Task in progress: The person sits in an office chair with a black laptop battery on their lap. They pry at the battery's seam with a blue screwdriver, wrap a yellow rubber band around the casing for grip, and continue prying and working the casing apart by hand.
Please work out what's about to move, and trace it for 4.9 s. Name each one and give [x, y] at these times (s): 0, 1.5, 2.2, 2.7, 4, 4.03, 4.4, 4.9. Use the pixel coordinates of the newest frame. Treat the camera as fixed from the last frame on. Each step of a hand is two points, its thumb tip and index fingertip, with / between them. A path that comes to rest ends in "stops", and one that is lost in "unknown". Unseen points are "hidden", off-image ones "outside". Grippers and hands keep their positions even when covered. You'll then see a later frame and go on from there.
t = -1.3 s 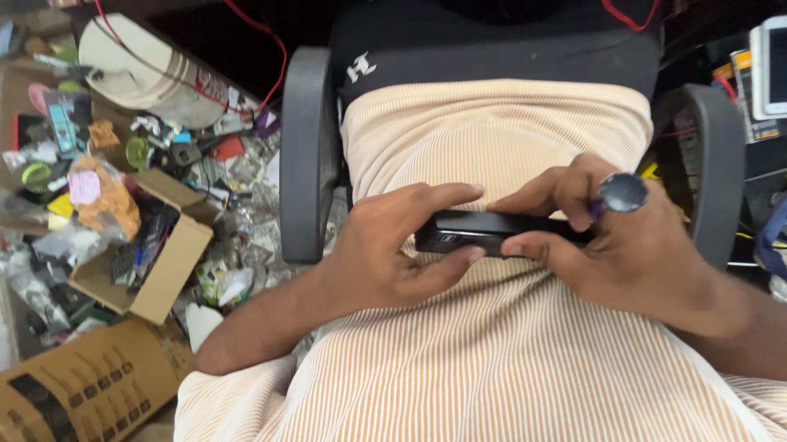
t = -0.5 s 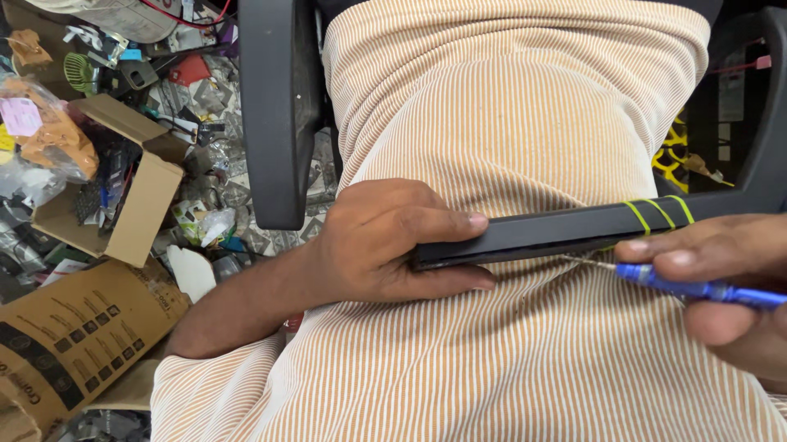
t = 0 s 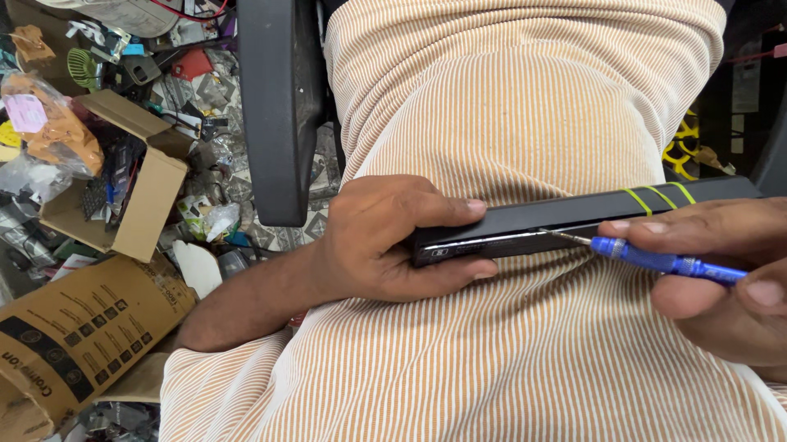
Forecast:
black laptop battery with yellow rubber band: [584, 221] [556, 225] [531, 227] [537, 243] [556, 242] [555, 242] [549, 246] [535, 241]
blue screwdriver: [676, 264] [611, 258] [586, 252] [600, 254] [635, 256] [631, 256] [604, 261] [588, 266]
left hand: [490, 278]/[474, 211] [491, 274]/[478, 214] [495, 264]/[485, 229] [508, 281]/[483, 260] [507, 279]/[484, 228] [506, 278]/[483, 228] [507, 282]/[483, 237] [517, 276]/[472, 240]
right hand: [671, 300]/[710, 275] [575, 250]/[544, 240] [536, 258]/[548, 222] [539, 268]/[538, 224] [600, 260]/[580, 213] [601, 260]/[579, 214] [576, 268]/[559, 218] [556, 262]/[553, 222]

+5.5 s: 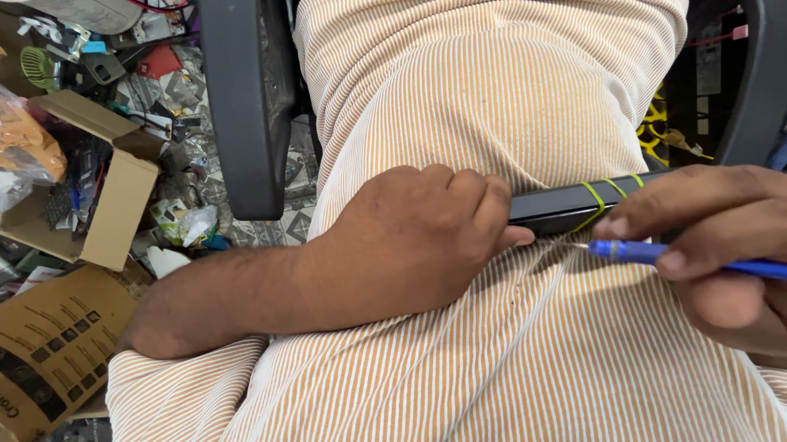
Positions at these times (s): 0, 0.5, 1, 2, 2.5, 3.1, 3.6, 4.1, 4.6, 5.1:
black laptop battery with yellow rubber band: [541, 211] [538, 215] [518, 207] [532, 208] [528, 207] [531, 213] [532, 210] [534, 207] [532, 213] [529, 217]
blue screwdriver: [689, 258] [679, 256] [592, 258] [688, 282] [670, 247] [649, 246] [552, 249] [506, 196] [542, 222] [453, 218]
left hand: [525, 249]/[479, 207] [524, 245]/[459, 230] [506, 232]/[463, 230] [527, 244]/[480, 204] [531, 246]/[486, 200] [532, 253]/[488, 201] [505, 229]/[490, 202] [522, 243]/[479, 234] [515, 250]/[471, 237] [509, 251]/[469, 252]
right hand: [703, 300]/[679, 260] [628, 286]/[618, 249] [546, 273]/[535, 239] [650, 318]/[616, 254] [628, 282]/[595, 228] [577, 296]/[582, 232] [527, 289]/[523, 237] [514, 245]/[489, 161] [534, 248]/[506, 222] [488, 251]/[505, 228]

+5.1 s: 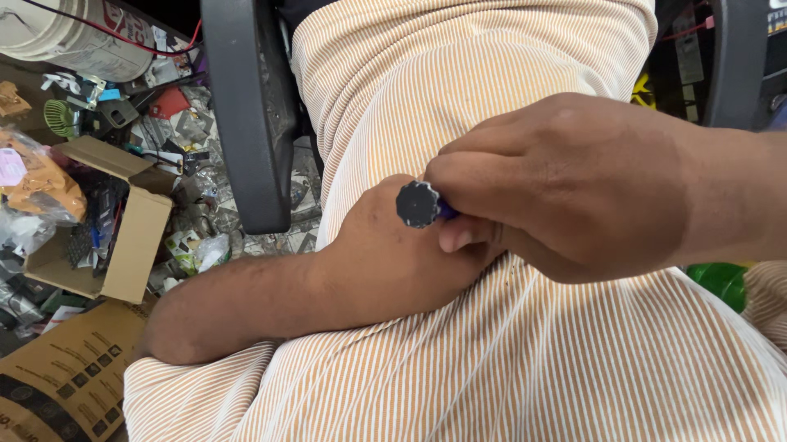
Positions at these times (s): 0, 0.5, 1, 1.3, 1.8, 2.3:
blue screwdriver: [445, 209] [688, 134] [597, 218] [635, 184] [705, 131] outside
left hand: [503, 237]/[465, 243] [504, 234]/[481, 186] [512, 239]/[474, 199] [510, 230]/[481, 182] [496, 215]/[475, 176] [508, 225]/[485, 169]
right hand: [481, 237]/[493, 213] [574, 198]/[584, 129] [541, 236]/[590, 210] [564, 223]/[562, 177] [606, 191]/[695, 165] [647, 187]/[749, 184]

